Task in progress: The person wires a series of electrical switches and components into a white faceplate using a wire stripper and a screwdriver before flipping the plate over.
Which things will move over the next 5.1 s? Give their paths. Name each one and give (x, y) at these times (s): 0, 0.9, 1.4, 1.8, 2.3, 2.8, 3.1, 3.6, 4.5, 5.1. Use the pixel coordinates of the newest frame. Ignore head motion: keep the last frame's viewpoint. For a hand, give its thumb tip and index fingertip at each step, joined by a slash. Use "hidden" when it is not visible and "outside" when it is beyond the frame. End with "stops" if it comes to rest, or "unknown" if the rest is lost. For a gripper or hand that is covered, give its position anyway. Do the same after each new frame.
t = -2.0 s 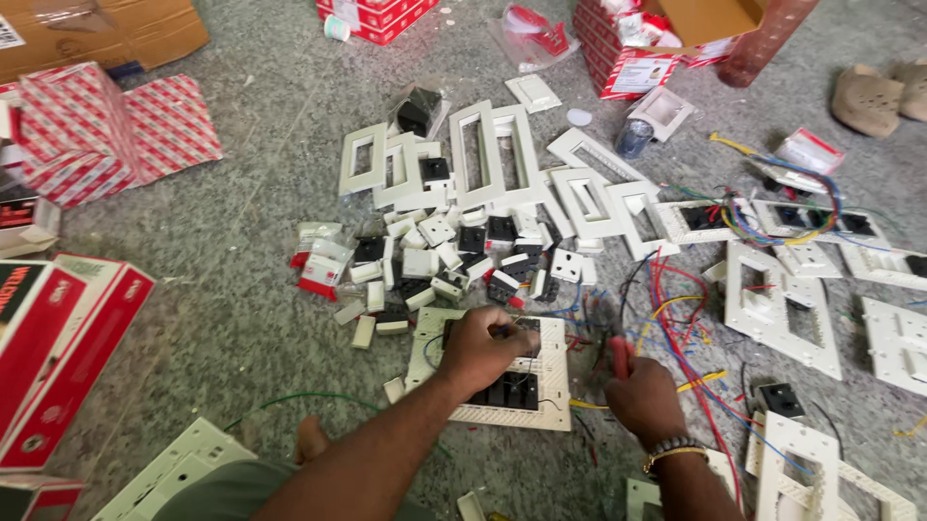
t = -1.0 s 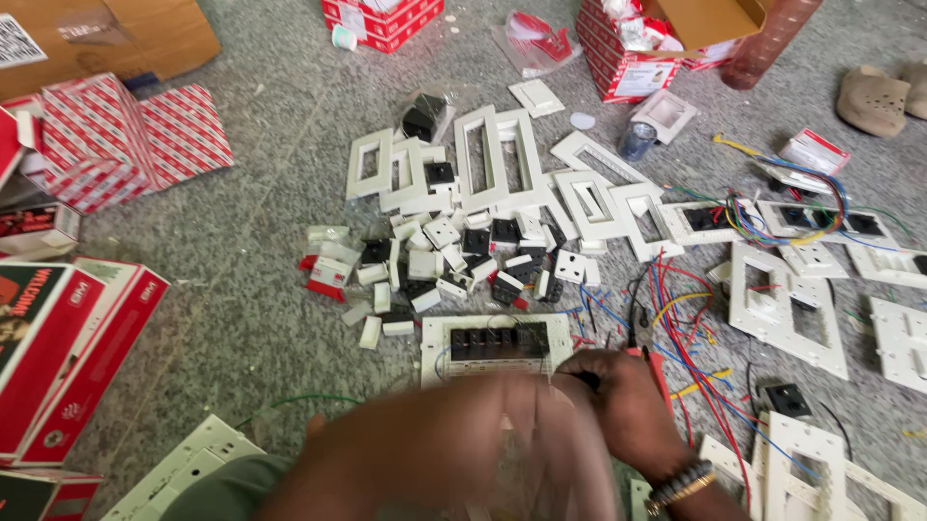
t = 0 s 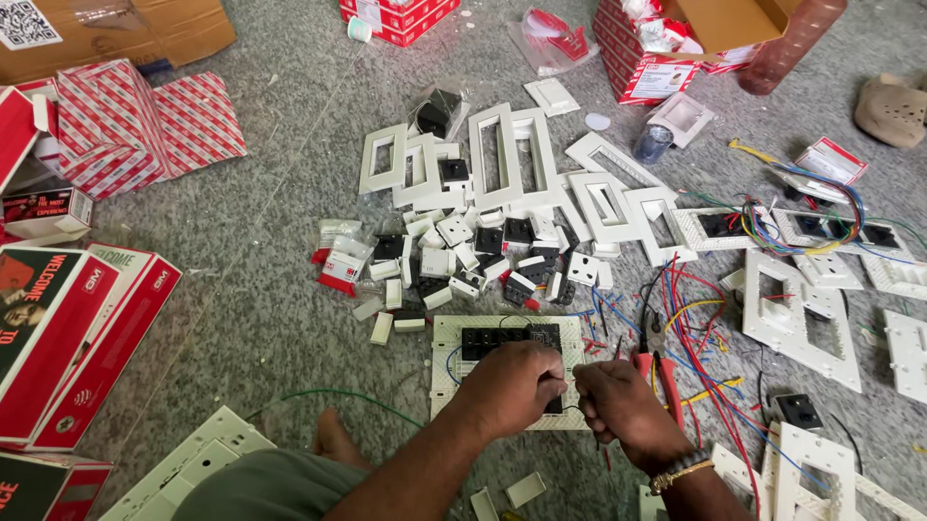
short black wire with stripped end: (565, 384) (559, 368) (557, 372) (558, 367) (554, 368) (553, 369) (551, 374) (551, 375) (551, 387) (556, 390)
left hand: (560, 386)/(552, 383) (552, 376)/(548, 373) (548, 373)/(542, 373) (547, 373)/(541, 371) (546, 376)/(537, 376) (545, 382)/(534, 379) (546, 382)/(533, 381) (545, 384)/(532, 382) (527, 397)/(526, 396) (520, 402)/(525, 399)
right hand: (580, 367)/(585, 401) (570, 376)/(569, 372) (567, 373)/(568, 368) (570, 360)/(573, 398) (571, 365)/(574, 381) (566, 378)/(562, 369) (567, 360)/(572, 383) (567, 375)/(562, 378) (565, 369)/(577, 412) (574, 383)/(581, 398)

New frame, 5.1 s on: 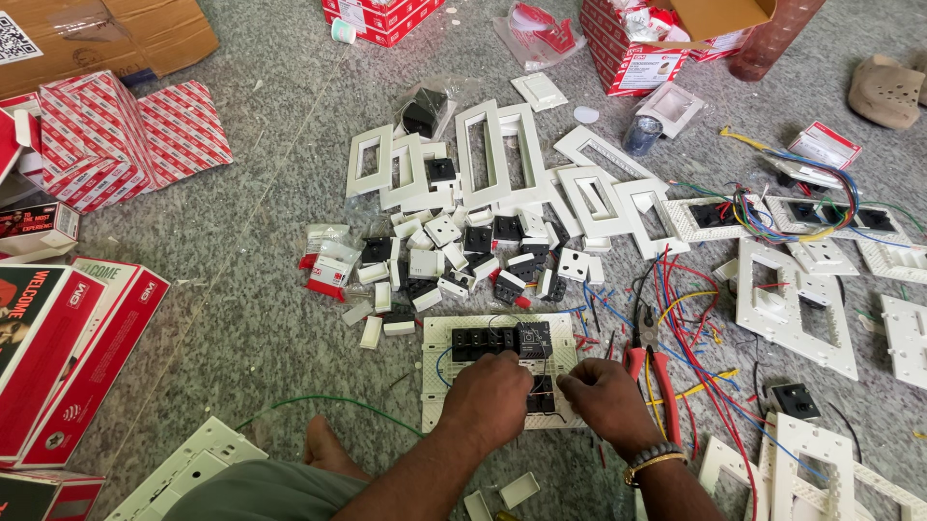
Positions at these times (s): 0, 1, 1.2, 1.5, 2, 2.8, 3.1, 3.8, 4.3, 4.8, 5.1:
white faceplate with black switches: (500, 372) (500, 372) (500, 372) (500, 372) (500, 372) (500, 372) (500, 372) (500, 372) (500, 372) (503, 354) (504, 352)
short black wire with stripped end: (545, 388) (538, 385) (540, 385) (540, 385) (540, 385) (545, 366) (546, 362) (546, 359) (534, 351) stops
left hand: (508, 401)/(513, 398) (504, 393)/(512, 386) (504, 399)/(511, 387) (503, 395)/(509, 388) (501, 396)/(506, 389) (538, 379)/(533, 380) (535, 371)/(536, 371) (540, 375)/(539, 378) (521, 370)/(518, 367) (517, 356)/(513, 351) (513, 367)/(509, 358)
right hand: (563, 380)/(570, 395) (545, 407)/(550, 386) (547, 402)/(551, 382) (555, 390)/(554, 381) (562, 387)/(559, 387) (555, 363)/(562, 367) (566, 353)/(554, 359) (548, 355)/(546, 370) (553, 368)/(545, 358) (579, 386)/(587, 356) (516, 514)/(516, 488)

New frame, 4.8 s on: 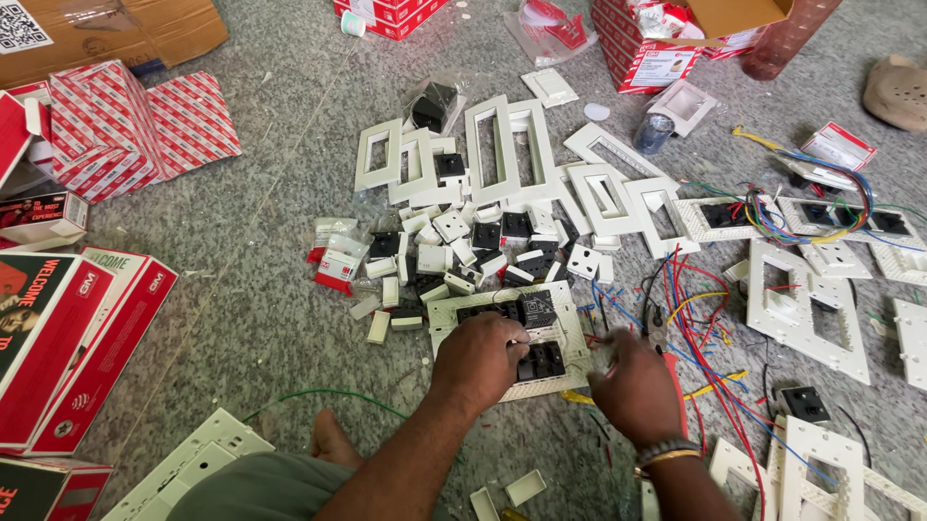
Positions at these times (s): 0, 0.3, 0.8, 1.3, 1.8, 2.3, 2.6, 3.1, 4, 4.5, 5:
yellow screwdriver: hidden hidden (550, 433) (567, 341) (567, 340) (556, 345) (563, 342) stops
left hand: (525, 349)/(521, 344) (521, 360)/(516, 351) (515, 364)/(520, 352) (509, 357)/(515, 351) (509, 358)/(515, 350) (508, 362)/(515, 356) (504, 390)/(506, 382) (503, 384)/(506, 376) (509, 375)/(514, 367) (516, 364)/(517, 363) (518, 365)/(518, 367)
right hand: (586, 380)/(594, 351) (520, 506)/(521, 480) (555, 432)/(544, 410) (583, 343)/(580, 317) (569, 343)/(577, 321) (562, 358)/(551, 322) (571, 348)/(566, 308) (567, 349)/(563, 309) (559, 353)/(555, 315) (572, 348)/(566, 315) (575, 346)/(566, 318)

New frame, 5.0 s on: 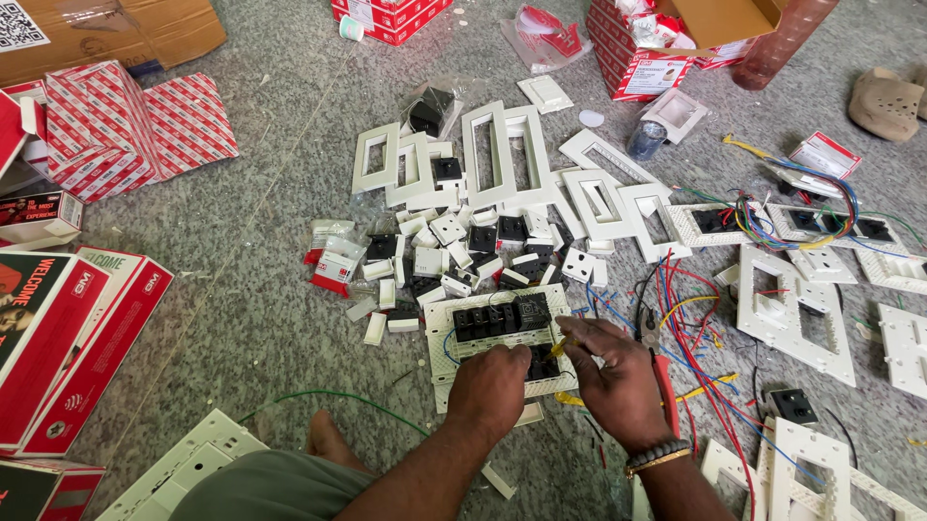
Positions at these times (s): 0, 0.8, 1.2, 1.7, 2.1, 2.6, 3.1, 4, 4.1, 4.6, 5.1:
yellow screwdriver: (559, 347) (579, 344) (570, 343) (574, 341) (568, 342) (568, 348) (567, 354) hidden hidden hidden (561, 350)
right hand: (570, 349)/(562, 321) (579, 343)/(581, 314) (576, 347)/(569, 309) (581, 347)/(575, 307) (574, 340)/(573, 312) (575, 344)/(571, 314) (577, 343)/(574, 314) (567, 348)/(562, 313) stops

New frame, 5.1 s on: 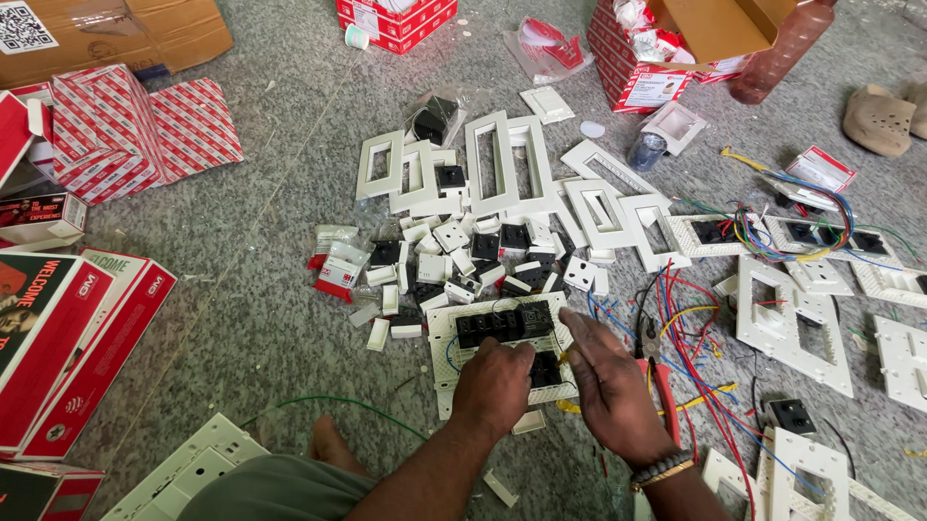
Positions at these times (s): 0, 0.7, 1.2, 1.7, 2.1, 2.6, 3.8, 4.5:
yellow screwdriver: (565, 356) (580, 353) (589, 353) (568, 356) (557, 347) (557, 350) (559, 343) (572, 350)
left hand: (519, 378)/(521, 367) (524, 379)/(520, 366) (518, 373)/(519, 367) (529, 377)/(522, 365) (568, 362)/(555, 345) (565, 362)/(559, 344) stops
right hand: (568, 355)/(563, 323) (566, 356)/(581, 346) (575, 350)/(594, 356) (563, 361)/(571, 348) (565, 355)/(560, 329) (563, 355)/(573, 335) (557, 359)/(578, 348) (560, 357)/(579, 342)

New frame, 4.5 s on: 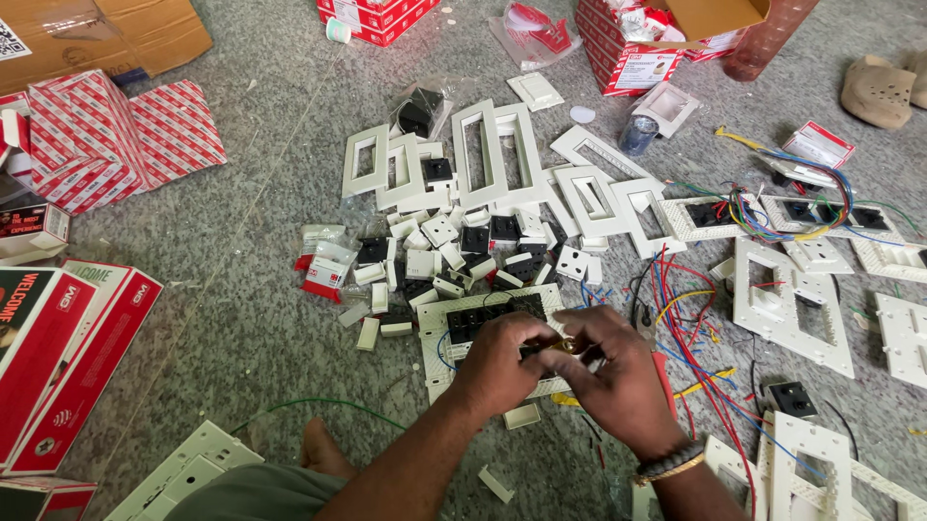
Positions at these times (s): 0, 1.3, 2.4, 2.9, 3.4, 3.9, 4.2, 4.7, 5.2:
yellow screwdriver: (562, 346) (559, 357) (596, 434) stops
short blue wire piece: hidden hidden hidden hidden hidden hidden hidden (807, 309) (494, 318)
left hand: (555, 356)/(552, 342) (496, 377)/(490, 369) (438, 312)/(423, 296) (434, 370)/(417, 346) (449, 499)/(450, 475) (472, 488)/(476, 480) (452, 442)/(456, 428) (554, 332)/(542, 304) (477, 322)/(483, 331)
right hand: (548, 355)/(567, 338) (541, 362)/(558, 351) (657, 357)/(677, 346) (690, 360)/(698, 360) (679, 393)/(686, 398) (675, 386)/(687, 387) (727, 371)/(738, 378) (788, 315)/(776, 315) (619, 355)/(627, 357)

